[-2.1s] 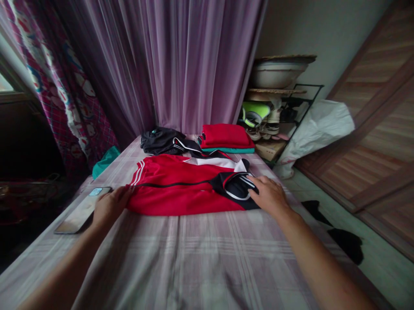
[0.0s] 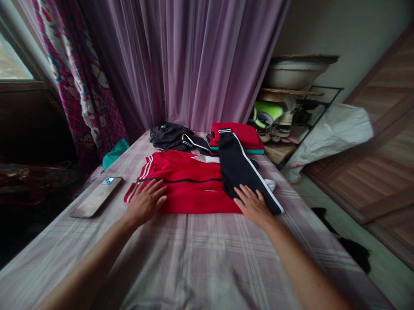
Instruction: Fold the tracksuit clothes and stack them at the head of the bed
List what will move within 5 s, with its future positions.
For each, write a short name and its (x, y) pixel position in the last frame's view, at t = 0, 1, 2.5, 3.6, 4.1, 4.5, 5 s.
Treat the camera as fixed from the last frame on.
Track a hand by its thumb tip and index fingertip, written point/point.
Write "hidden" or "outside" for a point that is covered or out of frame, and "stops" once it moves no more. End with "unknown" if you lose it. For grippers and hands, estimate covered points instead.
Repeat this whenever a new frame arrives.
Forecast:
left hand: (162, 196)/(165, 187) (165, 199)/(165, 188) (142, 177)/(142, 181) (147, 176)/(142, 176) (151, 162)/(147, 163) (150, 164)/(151, 164) (153, 163)/(153, 163)
right hand: (236, 199)/(233, 189) (251, 192)/(248, 187) (267, 174)/(269, 172) (257, 174)/(260, 177) (218, 161)/(215, 156) (206, 148)/(206, 148) (195, 159)/(194, 149)

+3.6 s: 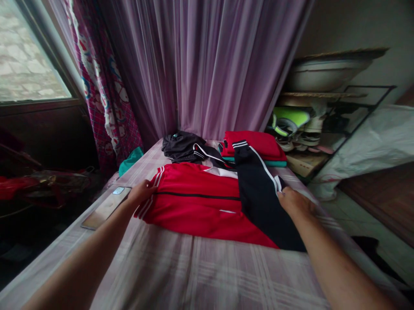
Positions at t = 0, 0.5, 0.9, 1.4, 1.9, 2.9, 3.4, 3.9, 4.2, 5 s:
red, black and white track jacket: (213, 199) (215, 200) (217, 202) (215, 200) (215, 200) (226, 196) (222, 196) (216, 198) stops
left hand: (156, 187)/(152, 186) (161, 173)/(158, 173) (160, 175)/(162, 174) (163, 174)/(164, 173) (166, 174)/(163, 174) (232, 145)/(233, 143) (233, 143)/(233, 143) unknown
right hand: (279, 193)/(282, 195) (231, 175)/(228, 168) (218, 159)/(218, 159) (206, 171)/(206, 160) (215, 184)/(213, 175) (268, 200)/(261, 197) (274, 198)/(266, 194) (284, 220)/(275, 204) (293, 233)/(279, 221) (300, 234)/(284, 225)

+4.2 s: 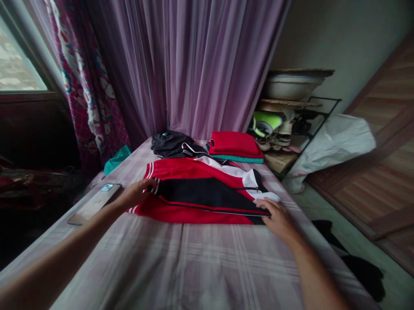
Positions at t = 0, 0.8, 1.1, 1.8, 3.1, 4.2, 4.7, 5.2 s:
left hand: (149, 191)/(156, 188) (146, 197)/(151, 194) (138, 200)/(149, 199) (176, 202)/(175, 191) (138, 205)/(153, 201) (173, 206)/(173, 194) stops
right hand: (265, 216)/(255, 207) (270, 216)/(259, 210) (276, 217)/(263, 209) (218, 194)/(219, 186) (261, 217)/(247, 209) (209, 203)/(209, 193) (242, 202)/(240, 195) (242, 206)/(240, 200)

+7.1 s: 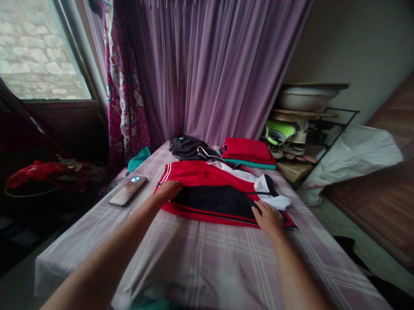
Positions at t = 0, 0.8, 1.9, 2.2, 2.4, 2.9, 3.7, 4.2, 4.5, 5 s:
left hand: (181, 188)/(182, 189) (179, 185)/(175, 184) (182, 184)/(184, 181) (194, 198)/(193, 189) (194, 198)/(192, 188) (194, 197)/(193, 188) (190, 195)/(190, 194) (190, 196)/(192, 195) (188, 195)/(190, 193) (170, 211)/(183, 200)
right hand: (254, 207)/(252, 202) (254, 207)/(252, 202) (252, 203)/(251, 197) (222, 196)/(220, 188) (203, 189)/(202, 181) (238, 193)/(238, 187) (234, 207)/(233, 199) (235, 208)/(233, 199) (241, 212)/(235, 203) (266, 221)/(250, 211)

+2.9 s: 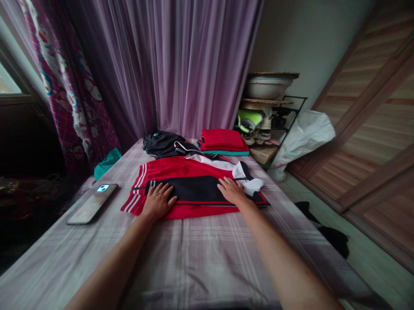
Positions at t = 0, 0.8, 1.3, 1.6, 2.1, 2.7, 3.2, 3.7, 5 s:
red, black and white track jacket: (196, 185) (197, 187) (197, 187) (198, 186) (199, 187) (197, 193) (196, 198) (191, 201) (197, 196)
left hand: (175, 197)/(173, 187) (170, 195)/(171, 194) (170, 196)/(173, 195) (168, 196)/(171, 193) (150, 217)/(163, 202) (141, 216)/(158, 211) (147, 172)/(153, 173) (154, 167)/(152, 166) (146, 180)/(146, 181)
right hand: (219, 184)/(218, 178) (216, 198)/(214, 190) (217, 199)/(215, 191) (223, 202)/(217, 194) (246, 205)/(231, 199) (249, 215)/(237, 213) (216, 162)/(215, 156) (214, 149)/(213, 150) (240, 180)/(242, 184)

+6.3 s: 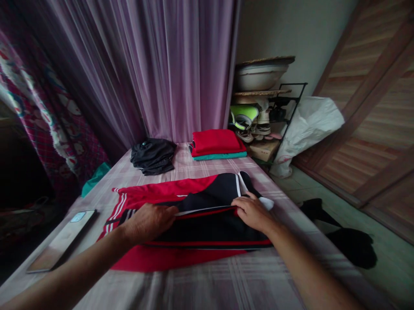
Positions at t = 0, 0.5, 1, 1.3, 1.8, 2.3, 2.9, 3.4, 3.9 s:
red, black and white track jacket: (191, 218) (190, 218) (194, 220) (194, 220) (190, 216) (191, 215) (186, 213) stops
left hand: (172, 219)/(173, 220) (141, 189)/(146, 186) (125, 193)/(124, 197) (130, 200)/(133, 195) (132, 191)/(136, 180) (142, 194)/(148, 191) (206, 234)/(205, 202) (186, 221)/(195, 217) (175, 216)/(182, 215)
right hand: (240, 208)/(230, 208) (237, 178)/(229, 176) (227, 176)/(229, 176) (230, 169)/(232, 170) (228, 163)/(231, 164) (241, 184)/(230, 178) (216, 199)/(202, 194) (236, 175)/(234, 167) (239, 176)/(234, 174)

